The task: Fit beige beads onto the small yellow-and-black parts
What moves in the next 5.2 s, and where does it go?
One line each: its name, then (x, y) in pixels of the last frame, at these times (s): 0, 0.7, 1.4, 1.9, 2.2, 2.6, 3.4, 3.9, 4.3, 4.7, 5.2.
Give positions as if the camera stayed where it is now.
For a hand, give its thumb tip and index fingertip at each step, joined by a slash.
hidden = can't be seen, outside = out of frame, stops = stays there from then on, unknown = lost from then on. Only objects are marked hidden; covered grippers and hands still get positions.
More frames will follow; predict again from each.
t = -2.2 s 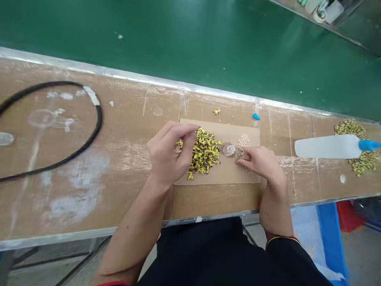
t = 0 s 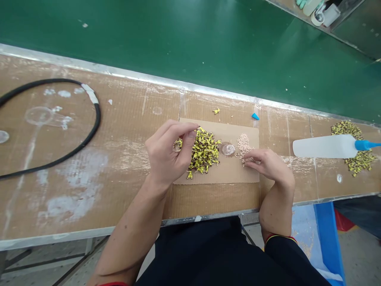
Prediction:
small yellow-and-black part: (198, 129) (199, 129) hidden hidden hidden hidden (212, 137) (212, 137) (212, 137) (215, 145) (226, 157)
tiny beige bead: hidden hidden (248, 149) (239, 160) (238, 164) (237, 164) (236, 150) (234, 151) (235, 151) (240, 155) (246, 159)
left hand: (192, 132)/(201, 132) (193, 133)/(200, 131) (222, 152)/(230, 153) (237, 163)/(239, 162) (235, 164)/(236, 165) (234, 165)/(236, 167) (212, 140)/(216, 135) (211, 140)/(217, 136) (212, 140)/(217, 135) (221, 148)/(221, 144) (229, 153)/(230, 158)
right hand: (246, 163)/(245, 162) (251, 149)/(249, 152) (251, 149)/(250, 152) (239, 163)/(240, 165) (235, 167)/(241, 158) (236, 164)/(233, 166) (237, 150)/(236, 153) (237, 151)/(236, 154) (237, 151)/(236, 154) (242, 154)/(240, 158) (245, 159)/(245, 162)

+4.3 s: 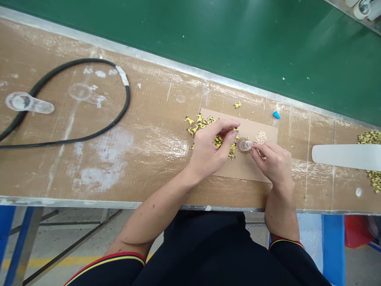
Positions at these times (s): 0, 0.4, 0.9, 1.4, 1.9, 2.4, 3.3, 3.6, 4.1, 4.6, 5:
small yellow-and-black part: (235, 130) (237, 138) (249, 152) (259, 158) (258, 157) (258, 157) (259, 160) (231, 145) (192, 124) (160, 106) (160, 106)
small yellow-and-black part: hidden hidden hidden hidden hidden hidden hidden hidden hidden (189, 122) (197, 110)
tiny beige bead: (251, 148) (259, 151) (266, 156) (262, 156) (257, 155) hidden hidden hidden hidden hidden hidden
left hand: (235, 132)/(241, 128) (242, 142)/(244, 138) (251, 148)/(250, 153) (258, 158)/(255, 155) (255, 159)/(253, 147) (252, 157)/(254, 144) (251, 159)/(266, 148) (221, 128)/(223, 123) (159, 104)/(165, 96) (184, 122)/(190, 124) (199, 117)/(204, 108)
right hand: (254, 147)/(252, 151) (261, 151)/(259, 154) (265, 156)/(265, 159) (263, 158)/(263, 162) (258, 157)/(258, 161) (257, 157)/(256, 161) (254, 158)/(255, 162) (277, 149)/(276, 145) (266, 149)/(264, 148) (260, 155)/(258, 156) (260, 154)/(258, 158)

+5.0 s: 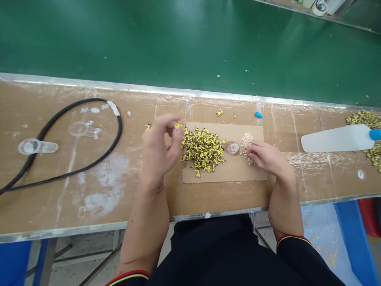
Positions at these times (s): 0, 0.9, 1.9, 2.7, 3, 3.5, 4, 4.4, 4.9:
small yellow-and-black part: (177, 126) (223, 153) (219, 163) (205, 137) (206, 138) (213, 145) (229, 157) (232, 157) (234, 153)
left hand: (181, 131)/(183, 123) (232, 156)/(235, 146) (235, 161)/(235, 168) (213, 139)/(214, 135) (213, 141)/(215, 135) (223, 148)/(220, 143) (235, 159)/(233, 155) (239, 158)/(232, 158) (237, 160)/(235, 158)
right hand: (250, 153)/(249, 158) (245, 158)/(247, 157) (240, 163)/(238, 165) (241, 151)/(238, 152) (240, 150)/(237, 152) (245, 152)/(242, 155) (244, 157)/(245, 160) stops

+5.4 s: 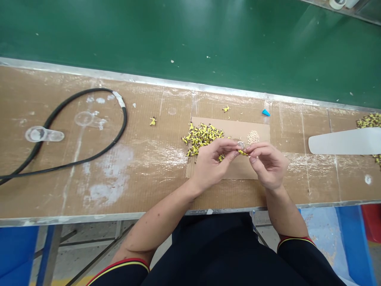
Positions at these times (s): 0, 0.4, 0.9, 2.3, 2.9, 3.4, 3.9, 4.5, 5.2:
small yellow-and-black part: (243, 152) (244, 155) (244, 156) hidden (156, 126) stops
small yellow-and-black part: hidden hidden hidden hidden (191, 127) (203, 127) (213, 133) (225, 139) (226, 140)
tiny beige bead: hidden hidden hidden hidden (265, 140) (262, 143) (250, 150) (243, 145) (243, 146)
left hand: (239, 153)/(238, 147) (240, 156)/(240, 146) (239, 156)/(243, 147) (157, 122)/(161, 117) (189, 129)/(196, 127) (202, 130)/(204, 127) (231, 152)/(241, 153) (228, 142)/(229, 136) (227, 142)/(230, 137)
right hand: (249, 158)/(249, 160) (247, 156)/(245, 159) (246, 157)/(244, 159) (258, 145)/(256, 147) (267, 143)/(267, 144) (262, 145)/(262, 145) (250, 152)/(250, 155) (247, 147)/(242, 148) (245, 147)/(241, 148)

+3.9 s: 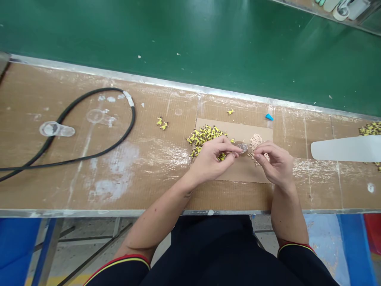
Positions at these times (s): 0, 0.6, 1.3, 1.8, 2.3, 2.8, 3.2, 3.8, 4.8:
small yellow-and-black part: (218, 134) (230, 141) (230, 141) (242, 153) (247, 158) (247, 159) (247, 158) hidden (246, 161)
tiny beige bead: (253, 153) (246, 148) (246, 149) (254, 154) (250, 157) hidden hidden hidden hidden
left hand: (235, 154)/(244, 155) (232, 143)/(233, 138) (231, 144)/(234, 139) (243, 155)/(245, 151) (244, 158)/(246, 147) (243, 159)/(246, 148) (241, 158)/(247, 148) (242, 160)/(258, 154) (241, 161)/(241, 151)
right hand: (253, 154)/(253, 157) (250, 149)/(245, 151) (248, 149)/(244, 151) (254, 155)/(252, 155) (252, 158)/(251, 159) (249, 159)/(248, 160) (249, 158)/(247, 159) (248, 158)/(246, 160) (247, 162)/(247, 163)

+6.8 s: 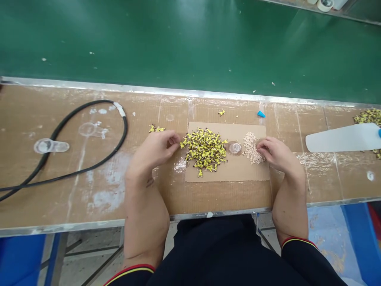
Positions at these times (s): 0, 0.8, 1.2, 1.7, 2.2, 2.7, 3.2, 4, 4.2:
small yellow-and-black part: (182, 143) (207, 139) (216, 145) (222, 152) (227, 159) (226, 160) (225, 162) (211, 138) (211, 137)
tiny beige bead: hidden hidden (261, 145) (257, 149) (239, 162) (241, 162) (240, 164) (244, 149) (240, 150)
left hand: (177, 146)/(178, 147) (208, 141)/(211, 138) (214, 146)/(217, 149) (228, 158)/(234, 162) (235, 162)/(238, 165) (238, 163)/(241, 165) (239, 165)/(240, 168) (210, 140)/(218, 133) (213, 140)/(216, 132)
right hand: (260, 148)/(258, 153) (254, 153)/(255, 156) (263, 147)/(261, 148) (259, 153)/(261, 155) (240, 165)/(238, 168) (242, 167)/(242, 167) (240, 167)/(239, 168) (247, 149)/(243, 152) (242, 150)/(239, 153)

